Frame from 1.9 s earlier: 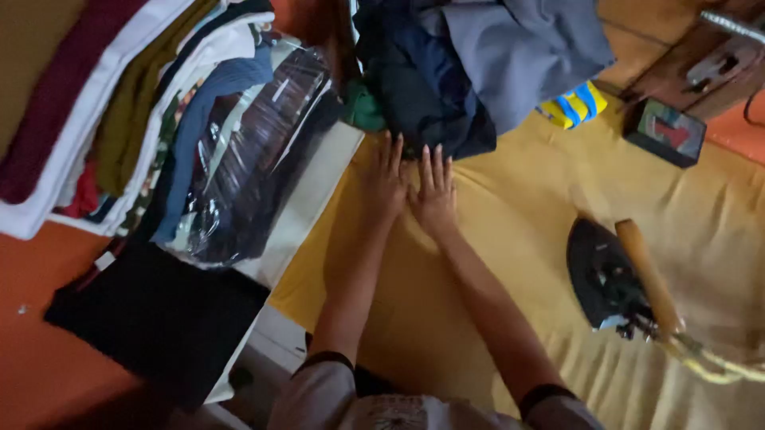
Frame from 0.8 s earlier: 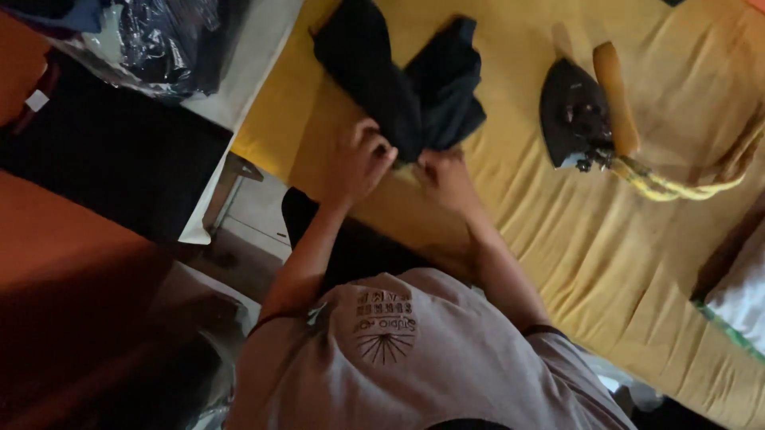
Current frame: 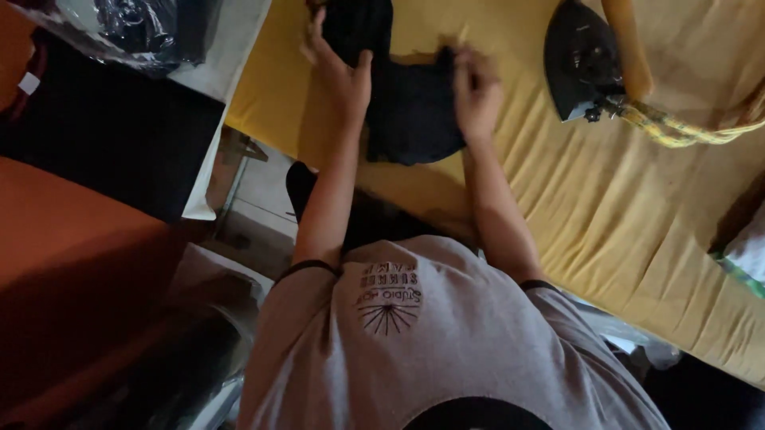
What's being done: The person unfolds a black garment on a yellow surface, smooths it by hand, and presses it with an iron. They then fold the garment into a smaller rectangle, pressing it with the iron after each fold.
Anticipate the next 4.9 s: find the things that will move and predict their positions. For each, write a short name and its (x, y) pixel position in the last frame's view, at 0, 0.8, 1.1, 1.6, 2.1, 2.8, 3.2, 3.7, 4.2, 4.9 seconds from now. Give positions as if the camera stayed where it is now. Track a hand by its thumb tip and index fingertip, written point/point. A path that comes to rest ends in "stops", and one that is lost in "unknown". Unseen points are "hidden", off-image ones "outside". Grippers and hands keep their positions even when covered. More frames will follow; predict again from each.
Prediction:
black shorts with yellow logos: (394, 90) (453, 94) (451, 95) (445, 97) (440, 95) (423, 98) (414, 103) (410, 111) (399, 128) (410, 116)
left hand: (362, 46)/(331, 13) (388, 44)/(361, 15) (384, 42)/(357, 16) (381, 41)/(356, 20) (382, 45)/(359, 19) (337, 33)/(307, 21) (369, 55)/(331, 20) (344, 74)/(322, 58) (353, 75)/(326, 42) (324, 70)/(283, 71)
right hand: (462, 62)/(461, 54) (477, 99)/(494, 73) (474, 99)/(491, 73) (476, 104)/(494, 78) (473, 103)/(491, 78) (499, 103)/(515, 87) (461, 111)/(477, 77) (475, 126)/(493, 112) (476, 122)/(483, 105) (513, 115)/(527, 91)

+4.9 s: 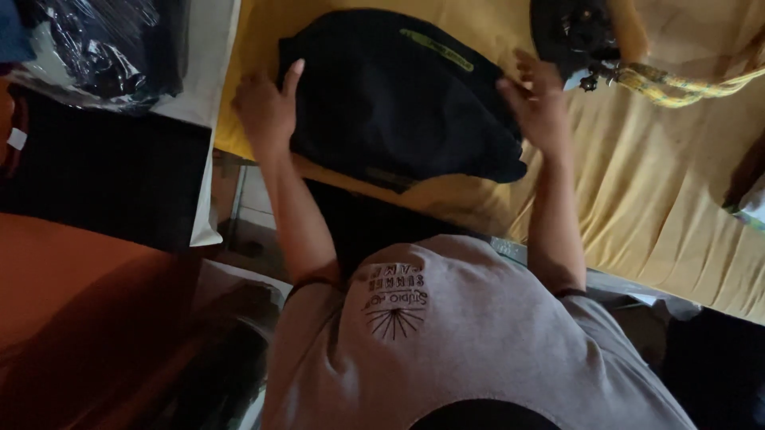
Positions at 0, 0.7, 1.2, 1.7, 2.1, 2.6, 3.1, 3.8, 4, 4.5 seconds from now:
black shorts with yellow logos: (397, 102) (400, 105) (387, 159) (386, 105) (377, 96) (375, 109) (371, 120) (353, 118) (347, 121) (347, 121)
iron with wooden handle: (581, 33) (581, 33) (581, 33) (581, 33) (581, 33) (581, 33) (581, 33) (565, 38) (570, 44) (553, 84)
left hand: (304, 68)/(264, 75) (360, 74)/(341, 52) (341, 145)/(322, 133) (238, 10)/(244, 10) (324, 59)/(296, 24) (328, 68)/(310, 28) (326, 61)/(305, 26) (395, 74)/(378, 30) (436, 104)/(428, 62) (435, 102)/(427, 60)
right hand: (503, 85)/(514, 58) (462, 79)/(477, 64) (454, 163)/(467, 160) (552, 37)/(591, 2) (450, 100)/(465, 64) (446, 133)/(472, 91) (425, 100)/(435, 62) (543, 42)/(582, 0) (581, 31)/(604, 2) (559, 80)/(582, 80)

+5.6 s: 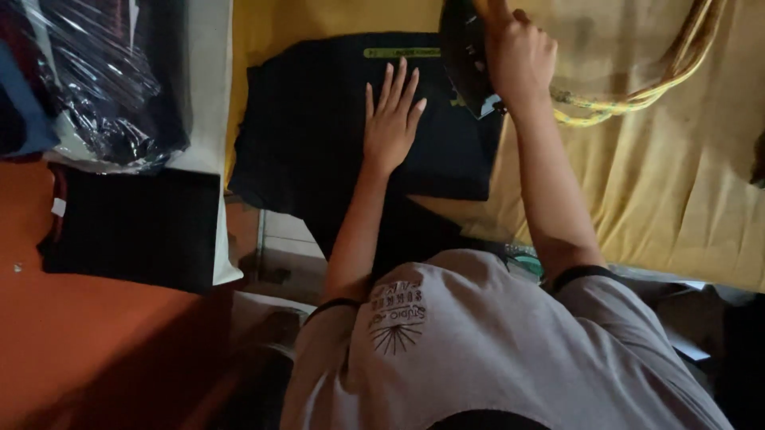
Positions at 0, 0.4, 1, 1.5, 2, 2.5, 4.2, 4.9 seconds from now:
iron with wooden handle: (484, 54) (481, 149) (456, 54) (416, 169) (397, 60) (322, 143) (295, 170) (344, 129)
left hand: (423, 103)/(417, 69) (418, 107)/(410, 73) (421, 99)/(407, 64) (402, 90)/(393, 59) (275, 95)/(260, 76) (269, 106)/(258, 83) (260, 102)/(264, 106) (325, 99)/(312, 71)
right hand: (500, 23)/outside (480, 165)/(472, 121) (475, 21)/(482, 15) (461, 145)/(438, 113) (421, 23)/(430, 18) (402, 104)/(368, 74) (396, 107)/(361, 90) (416, 103)/(380, 70)

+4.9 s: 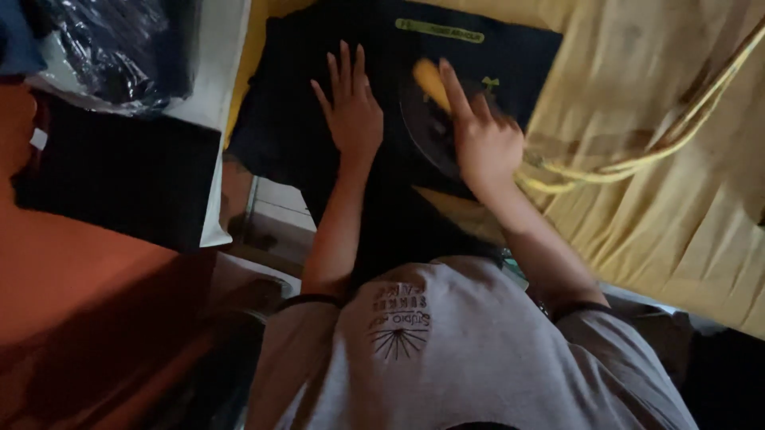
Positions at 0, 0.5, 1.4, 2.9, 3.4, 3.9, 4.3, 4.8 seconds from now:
iron with wooden handle: (445, 117) (458, 125) (482, 138) (502, 90) (511, 74) (499, 151) (537, 51) (481, 156)

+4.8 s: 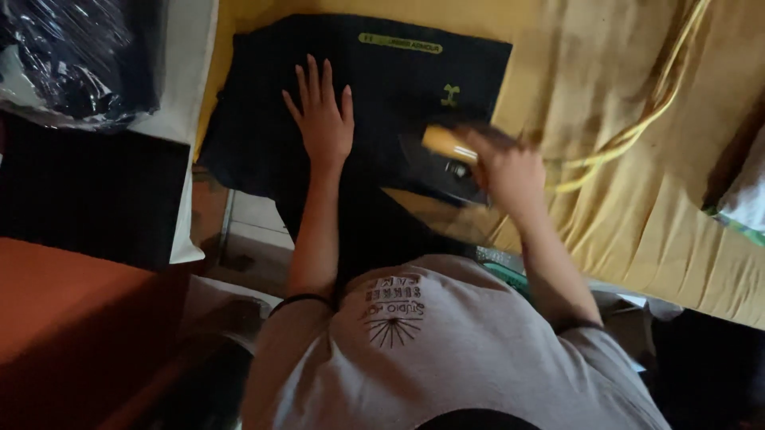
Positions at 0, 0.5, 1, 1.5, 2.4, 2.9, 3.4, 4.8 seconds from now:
black shorts with yellow logos: (353, 125) (353, 125) (353, 125) (353, 125) (353, 125) (353, 125) (356, 129) (388, 137)
iron with wooden handle: (457, 158) (392, 92) (400, 103) (371, 104) (483, 152) (510, 113) (540, 68) hidden
left hand: (347, 88)/(325, 61) (332, 91)/(318, 57) (303, 90)/(290, 65) (289, 87)/(282, 62) (294, 96)/(276, 73) (293, 94)/(274, 72) (307, 95)/(291, 69) (380, 89)/(372, 57)
right hand: (482, 154)/(461, 126) (407, 79)/(400, 46) (409, 91)/(392, 56) (380, 94)/(361, 57) (521, 148)/(513, 117) unknown

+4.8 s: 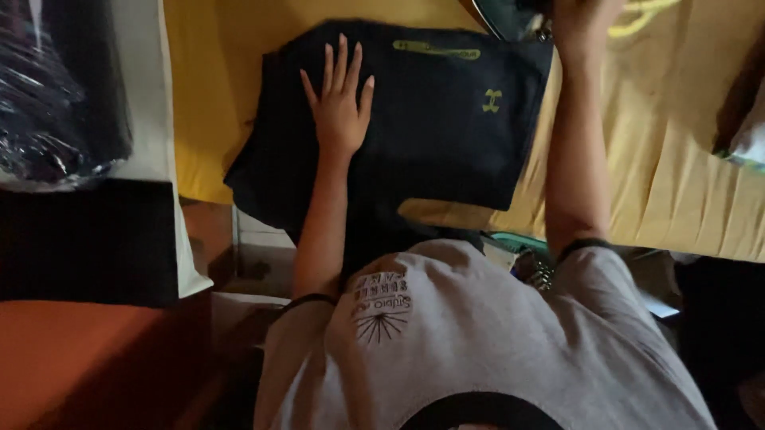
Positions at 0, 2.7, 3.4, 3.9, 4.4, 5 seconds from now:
black shorts with yellow logos: (382, 141) (382, 141) (386, 95) (384, 79) (385, 72) (376, 65)
left hand: (372, 84)/(358, 51) (360, 98)/(352, 66) (350, 61)/(333, 33) (355, 55)/(343, 22) (369, 44)/(351, 7) (332, 58)/(313, 20)

